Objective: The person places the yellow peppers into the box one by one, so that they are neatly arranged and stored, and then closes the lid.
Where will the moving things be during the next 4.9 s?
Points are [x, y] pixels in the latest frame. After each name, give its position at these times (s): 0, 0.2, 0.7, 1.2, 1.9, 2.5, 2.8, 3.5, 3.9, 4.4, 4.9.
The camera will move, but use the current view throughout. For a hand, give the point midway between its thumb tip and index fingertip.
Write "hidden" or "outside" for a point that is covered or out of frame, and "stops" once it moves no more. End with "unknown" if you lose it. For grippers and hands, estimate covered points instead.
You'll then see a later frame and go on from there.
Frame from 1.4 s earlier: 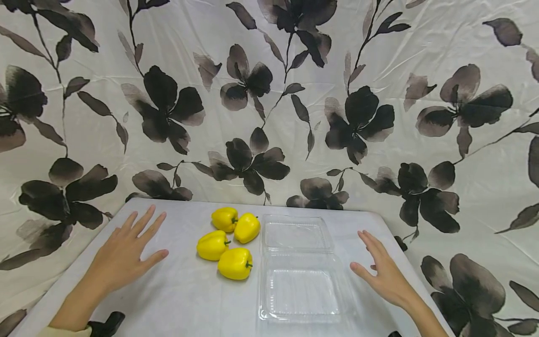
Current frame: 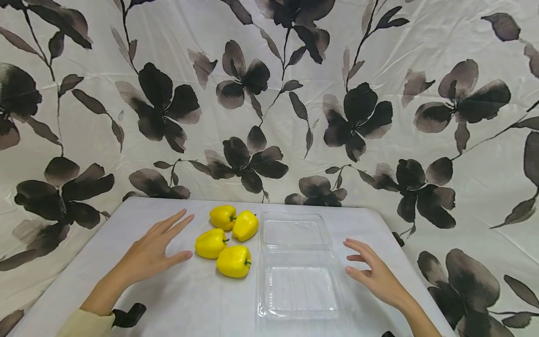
left hand: [187, 233] [189, 233] [194, 234] [202, 236] [213, 236] [220, 235] [221, 236] [227, 237] [228, 239] [232, 244] [234, 250]
right hand: [335, 252] [335, 255] [335, 263] [335, 271] [335, 276] [333, 280] stops

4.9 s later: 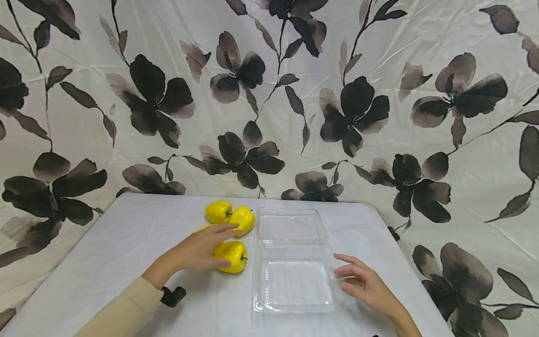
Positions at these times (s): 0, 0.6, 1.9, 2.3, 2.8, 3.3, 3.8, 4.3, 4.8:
yellow bell pepper: [231, 257] [231, 257] [233, 259] [233, 259] [235, 256] [238, 249] [243, 246] [251, 246] [261, 247]
left hand: [230, 247] [231, 252] [232, 256] [233, 257] [235, 253] [237, 246] [243, 243] [251, 243] [262, 246]

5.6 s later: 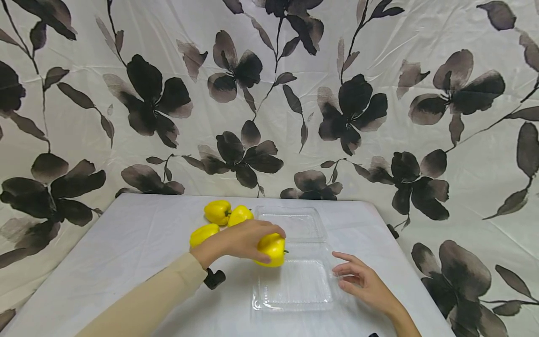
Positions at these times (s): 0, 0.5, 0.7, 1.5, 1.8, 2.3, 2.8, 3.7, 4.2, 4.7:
yellow bell pepper: [269, 251] [276, 254] [277, 255] [275, 258] stops
left hand: [270, 247] [276, 250] [277, 253] [276, 259] [277, 260] [277, 262] stops

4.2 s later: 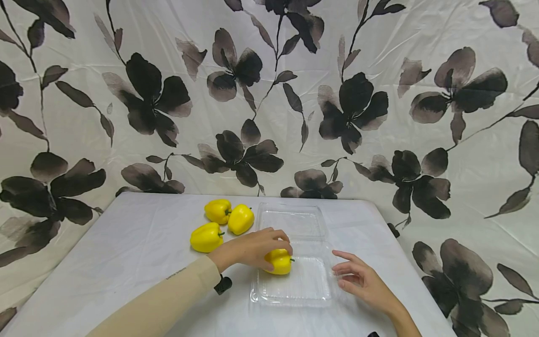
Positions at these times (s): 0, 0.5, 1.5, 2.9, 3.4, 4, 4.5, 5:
left hand: [275, 261] [274, 261] [263, 251] [215, 232] [209, 233] [208, 236] stops

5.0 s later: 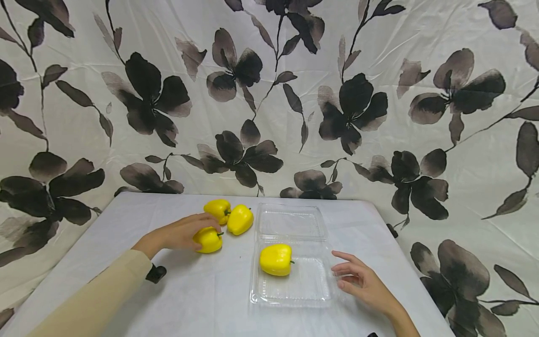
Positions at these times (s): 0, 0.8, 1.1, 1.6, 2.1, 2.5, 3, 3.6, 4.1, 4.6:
yellow bell pepper: [207, 240] [212, 240] [215, 240] [221, 241] [227, 242] [235, 244] [244, 248] [262, 257] [274, 268] [278, 276]
left hand: [204, 239] [209, 239] [212, 238] [217, 240] [224, 242] [231, 242] [242, 248] [258, 257] [272, 267] [278, 275]

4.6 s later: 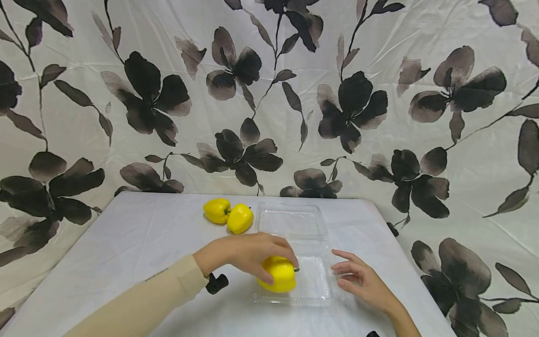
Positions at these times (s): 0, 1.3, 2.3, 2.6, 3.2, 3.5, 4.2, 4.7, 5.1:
yellow bell pepper: [277, 275] [276, 281] [276, 282] [275, 283] stops
left hand: [278, 274] [277, 278] [277, 280] [277, 281] [276, 283] [275, 285] [273, 287] stops

